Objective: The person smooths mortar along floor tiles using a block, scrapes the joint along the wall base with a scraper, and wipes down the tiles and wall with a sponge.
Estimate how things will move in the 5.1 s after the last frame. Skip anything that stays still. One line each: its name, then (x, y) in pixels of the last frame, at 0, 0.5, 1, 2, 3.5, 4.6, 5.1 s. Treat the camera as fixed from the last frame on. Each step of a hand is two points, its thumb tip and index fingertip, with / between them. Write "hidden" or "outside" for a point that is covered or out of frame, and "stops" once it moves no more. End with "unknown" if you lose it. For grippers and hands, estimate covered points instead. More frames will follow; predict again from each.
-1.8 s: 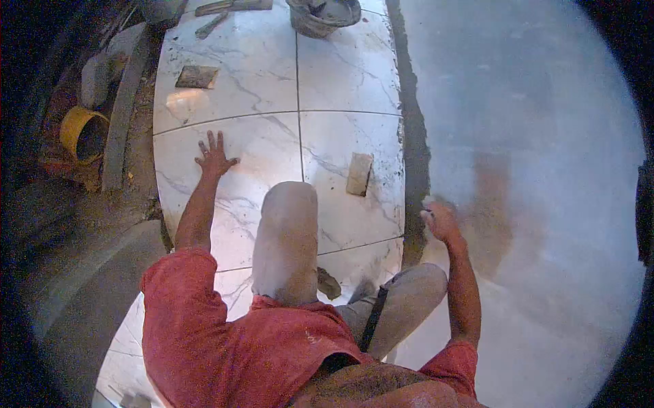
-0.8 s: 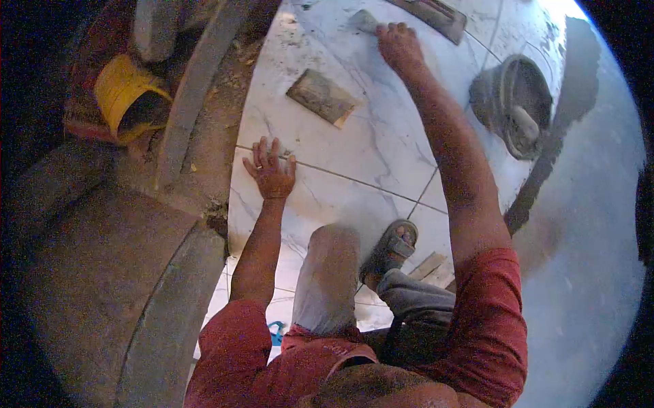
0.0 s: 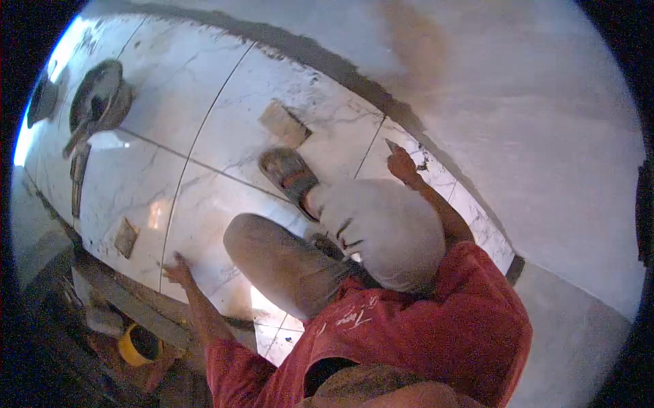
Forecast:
small metal scraper: (393, 149) (394, 127) (395, 127) (438, 153) (378, 122) (452, 190) (453, 189)
left hand: (178, 249)/(161, 262) (199, 247)/(176, 263) (199, 247)/(176, 263) (199, 247)/(179, 255) (417, 261)/(421, 233) (420, 238)/(416, 210) (423, 235)/(420, 208)
right hand: (388, 152)/(389, 138) (388, 139)/(391, 122) (393, 139)/(394, 126) (449, 167)/(445, 157) (378, 138)/(384, 122) (452, 196)/(456, 190) (451, 194)/(454, 187)

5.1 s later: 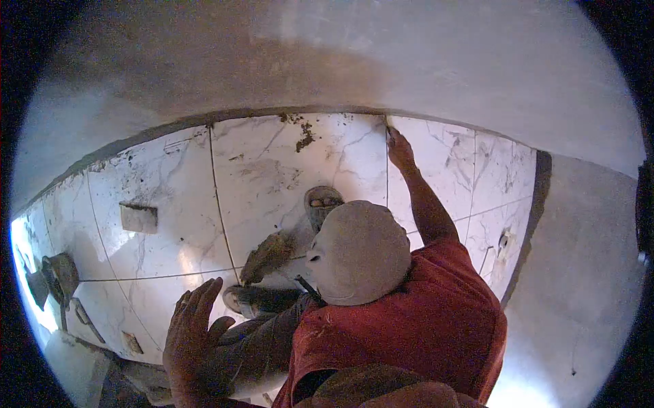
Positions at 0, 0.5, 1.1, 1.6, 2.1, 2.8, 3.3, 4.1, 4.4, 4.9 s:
small metal scraper: (389, 129) (389, 140) (445, 205) (483, 163) (487, 141) (486, 140) (485, 139) (470, 136) (413, 166) (390, 195)
dirty yellowish sponge: (266, 258) (266, 258) (266, 258) (266, 258) (266, 258) (266, 258) (266, 258) (266, 258) (266, 258) (322, 177)
left hand: (232, 320)/(216, 280) (230, 322)/(214, 283) (219, 258)/(212, 226) (154, 64)/(104, 67) (185, 20)/(104, 61) (178, 35)/(97, 68) (159, 41)/(95, 77) (282, 64)/(220, 45) (330, 201)/(324, 166) (331, 182)/(311, 157)
right hand: (387, 138)/(388, 126) (400, 153)/(402, 141) (443, 204)/(442, 205) (477, 167)/(479, 167) (480, 148)/(483, 146) (481, 149)/(482, 144) (478, 145)/(480, 142) (460, 138)/(463, 137) (413, 176)/(413, 169) (415, 183)/(416, 175)

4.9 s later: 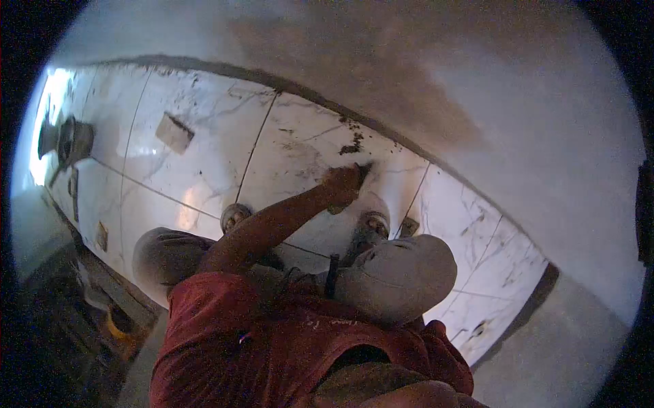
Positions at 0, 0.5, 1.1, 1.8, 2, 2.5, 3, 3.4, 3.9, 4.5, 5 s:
dirty yellowish sponge: (349, 187) (276, 122) (383, 183) (240, 125) (299, 121) (383, 158) (394, 153) (355, 145) (394, 163) (335, 120) (329, 117)
left hand: (355, 195)/(349, 165) (275, 120)/(269, 118) (408, 189)/(411, 184) (239, 124)/(249, 100) (296, 112)/(276, 92) (380, 145)/(366, 128) (399, 146)/(386, 132) (351, 144)/(338, 134) (389, 149)/(378, 135) (321, 109)/(306, 97) (316, 109)/(307, 98)
right hand: (428, 234)/(431, 227) (443, 171)/(449, 158) (352, 214)/(340, 197) (363, 237)/(345, 212) (361, 240)/(343, 213) unknown

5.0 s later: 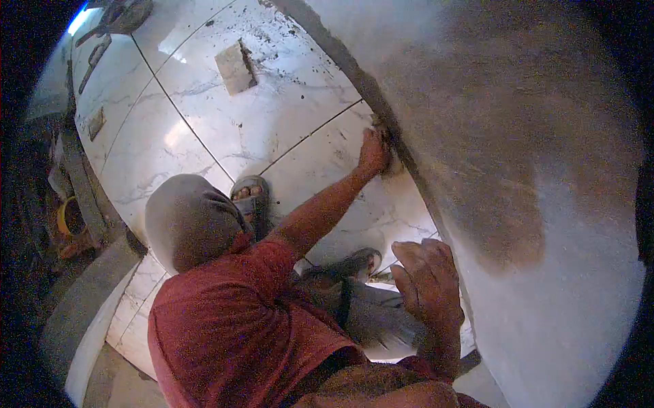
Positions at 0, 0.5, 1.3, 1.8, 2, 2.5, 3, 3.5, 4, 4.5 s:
dirty yellowish sponge: (385, 147) (376, 130) (387, 134) (396, 143) (366, 98) (373, 103) (375, 105) (393, 131) (392, 134) (378, 125)
left hand: (380, 134)/(379, 119) (369, 115)/(362, 99) (378, 124)/(369, 116) (380, 121)/(372, 111) (358, 87)/(353, 82) (367, 95)/(359, 84) (372, 98)/(364, 85) (387, 119)/(379, 102) (383, 119)/(373, 107) (377, 116)/(368, 102)
right hand: (396, 267)/(399, 248) (397, 268)/(399, 249) (391, 269)/(391, 248) (391, 266)/(393, 245) (396, 266)/(399, 246) (396, 265)/(398, 244) (399, 265)/(402, 244) (390, 265)/(391, 243) (403, 274)/(406, 255) (408, 286)/(413, 270)

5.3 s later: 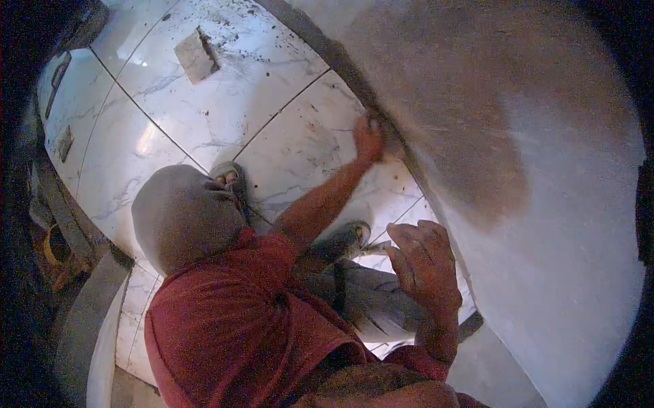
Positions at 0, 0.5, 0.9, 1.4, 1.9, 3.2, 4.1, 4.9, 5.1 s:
dirty yellowish sponge: (384, 137) (405, 178) (361, 104) (318, 56) (341, 79) outside outside (286, 14) (287, 3)
left hand: (375, 119)/(369, 109) (399, 158)/(394, 143) (359, 98)/(348, 88) (306, 43)/(293, 34) (338, 71)/(320, 58) outside outside (291, 12)/(280, 15) outside/(277, 2)
right hand: (392, 251)/(393, 233) (390, 244)/(389, 228) (397, 253)/(399, 232) (388, 247)/(387, 224) (362, 212)/(356, 189) (224, 13)/outside (230, 56)/(207, 19) (222, 56)/(203, 26) (231, 58)/(212, 31)

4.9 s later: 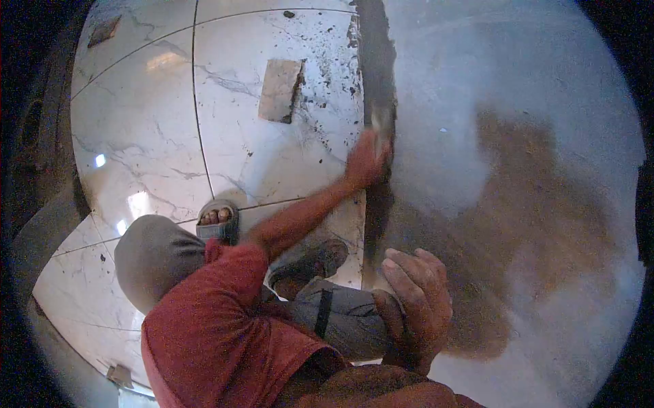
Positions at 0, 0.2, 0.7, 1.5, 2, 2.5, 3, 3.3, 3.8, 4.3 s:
dirty yellowish sponge: (381, 138) (394, 139) (394, 153) (378, 84) (373, 87) (379, 87) (377, 93) (368, 200) (364, 200) (366, 134)
left hand: (387, 142)/(376, 130) (397, 138)/(387, 127) (397, 151)/(390, 142) (383, 80)/(374, 74) (379, 90)/(370, 84) (385, 92)/(377, 82) (381, 93)/(375, 84) (373, 182)/(368, 165) (368, 180)/(364, 169) (369, 129)/(366, 116)
right hand: (376, 288)/(389, 265) (374, 278)/(383, 255) (365, 283)/(371, 260) (367, 296)/(376, 274) (372, 289)/(380, 268) (368, 293)/(379, 266) (368, 295)/(378, 271) (358, 294)/(364, 268) (357, 301)/(363, 276) (364, 310)/(372, 286)

